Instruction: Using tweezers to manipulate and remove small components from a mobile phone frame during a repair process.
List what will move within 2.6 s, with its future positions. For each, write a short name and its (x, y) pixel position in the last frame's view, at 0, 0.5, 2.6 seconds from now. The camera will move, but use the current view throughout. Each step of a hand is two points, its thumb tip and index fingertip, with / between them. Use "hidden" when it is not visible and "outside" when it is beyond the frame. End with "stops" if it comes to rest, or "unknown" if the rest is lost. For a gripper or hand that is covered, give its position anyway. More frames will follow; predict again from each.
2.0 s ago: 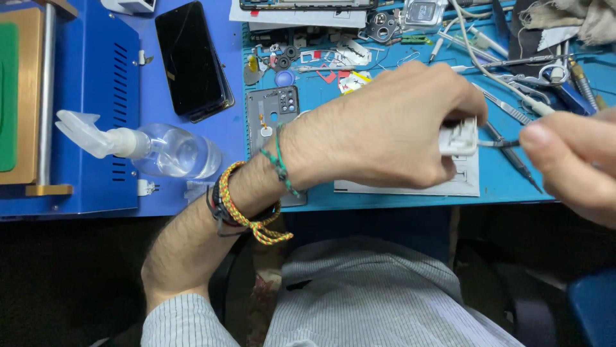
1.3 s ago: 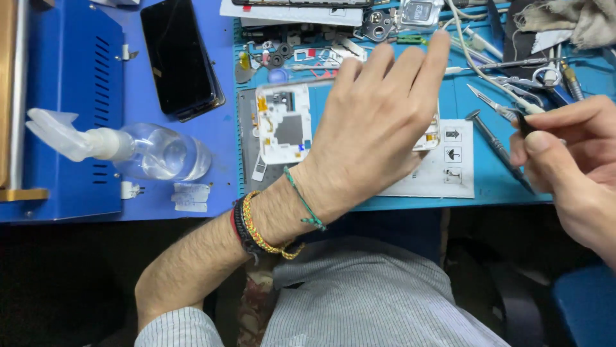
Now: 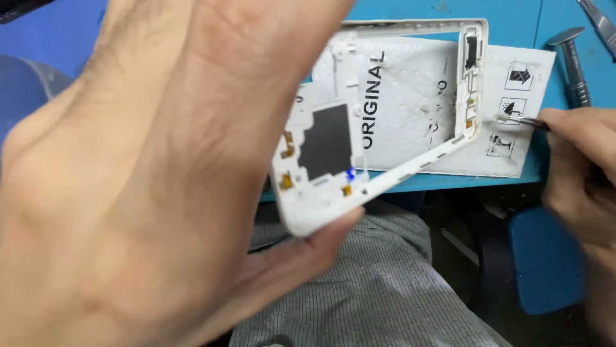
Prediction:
white phone mid-frame: (380, 120) hidden (452, 187)
metal tweezers: (531, 121) (509, 129) (499, 136)
right hand: (557, 130)/(551, 114) (540, 137)/(529, 117) (529, 169)/(526, 127)

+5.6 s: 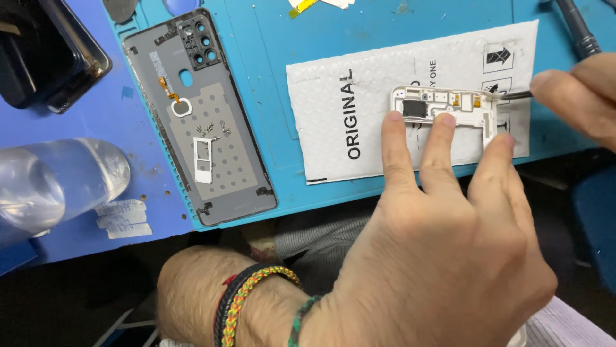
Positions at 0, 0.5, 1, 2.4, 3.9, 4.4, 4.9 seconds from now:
white phone mid-frame: (445, 145) (450, 138) (454, 135) (456, 140) (438, 161) (423, 155) (415, 155)
metal tweezers: hidden (537, 61) (519, 100) (504, 91) (520, 86) (491, 73) (479, 71)
left hand: (516, 218)/(506, 146) (510, 219)/(494, 182) (518, 223)/(513, 153) (517, 229)/(511, 169) (478, 216)/(499, 164) (450, 216)/(485, 172) (440, 218)/(477, 172)

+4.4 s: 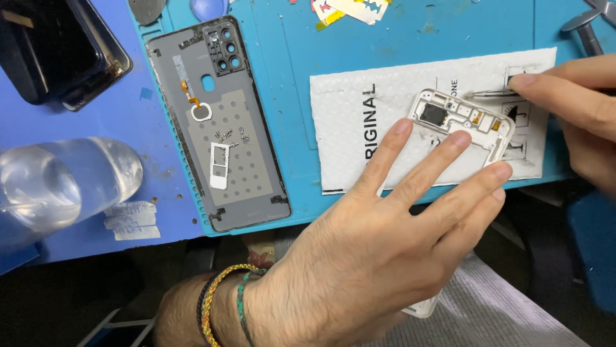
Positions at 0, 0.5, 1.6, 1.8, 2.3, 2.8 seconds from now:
white phone mid-frame: (438, 173) (430, 173) (428, 135) stops
metal tweezers: (501, 93) (489, 91) (578, 101) (560, 121) (519, 169) (528, 166)
left hand: (462, 235)/(499, 193) (452, 236)/(491, 192) (424, 210)/(461, 192) (427, 233)/(459, 213) (502, 207)/(503, 182) (520, 212)/(480, 190)
right hand: (564, 123)/(525, 79) (555, 119)/(512, 72) (602, 110)/(605, 114) (597, 130)/(568, 110) (546, 169)/(536, 155) (557, 168)/(545, 144)

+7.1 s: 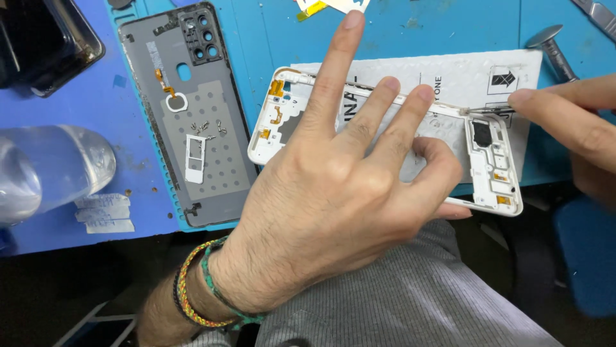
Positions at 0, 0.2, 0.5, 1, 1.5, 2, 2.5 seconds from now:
metal tweezers: hidden hidden (512, 105) (495, 106) (496, 112) (510, 114) (498, 114)

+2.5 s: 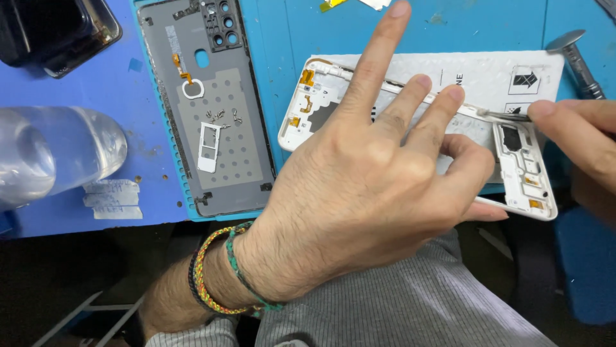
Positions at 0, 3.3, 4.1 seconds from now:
white phone mid-frame: (418, 138) (429, 143) (423, 143)
metal tweezers: (514, 117) (502, 112) (515, 115)
left hand: (521, 211)/(438, 158) (540, 222)/(452, 161) (533, 221)/(452, 161)
right hand: (569, 172)/(537, 117) (577, 163)/(518, 102) (578, 159)/(538, 107)

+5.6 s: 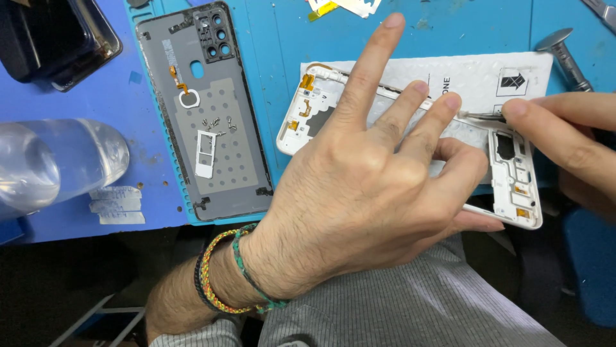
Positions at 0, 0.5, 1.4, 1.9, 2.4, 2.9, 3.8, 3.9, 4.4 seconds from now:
metal tweezers: (491, 117) (497, 115) (502, 110) (498, 112) (494, 110) (509, 119) (512, 122) (499, 118) (519, 126)
right hand: (564, 157)/(517, 109) (564, 154)/(522, 105) (557, 157)/(522, 104) (556, 140)/(525, 98) (554, 135)/(522, 96) (559, 172)/(532, 113) (558, 163)/(520, 112) (552, 180)/(514, 118) (562, 196)/(544, 127)

